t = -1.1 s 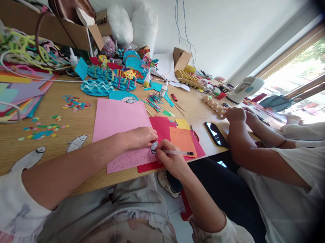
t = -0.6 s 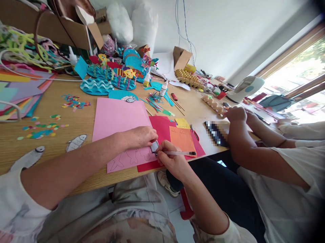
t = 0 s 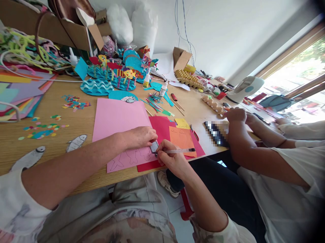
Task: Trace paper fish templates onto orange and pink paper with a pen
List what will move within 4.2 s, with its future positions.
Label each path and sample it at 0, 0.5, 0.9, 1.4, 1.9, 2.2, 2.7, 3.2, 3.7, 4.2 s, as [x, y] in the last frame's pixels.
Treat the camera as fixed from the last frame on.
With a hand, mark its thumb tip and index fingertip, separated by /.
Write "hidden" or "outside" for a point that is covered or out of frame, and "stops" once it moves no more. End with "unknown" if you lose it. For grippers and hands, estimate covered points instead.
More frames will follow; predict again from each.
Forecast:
clear pen with black tip: [176, 151] [180, 166] [171, 167] [169, 166] [179, 170] [171, 170] [163, 177] [134, 178] [134, 178] [134, 186]
gray paper fish template: [154, 146] [155, 148] [155, 147] [155, 147] [109, 116] [46, 142] [27, 164] hidden hidden hidden
pink paper sheet with fish outlines: [123, 131] [123, 131] [123, 131] [123, 131] [123, 131] [123, 131] [123, 131] [132, 131] [135, 135] [136, 133]
left hand: [150, 143]/[150, 146] [150, 140]/[151, 145] [151, 146]/[154, 143] [151, 145]/[157, 143] [103, 112]/[116, 116] [36, 140]/[57, 138] [68, 130]/[76, 120] [94, 122]/[94, 114] [96, 125]/[98, 116] unknown
right hand: [160, 153]/[159, 153] [167, 152]/[164, 150] [162, 157]/[161, 148] [161, 156]/[161, 149] [166, 157]/[168, 149] [158, 157]/[158, 150] [152, 162]/[151, 154] [127, 170]/[124, 158] [124, 173]/[124, 158] [124, 180]/[121, 169]

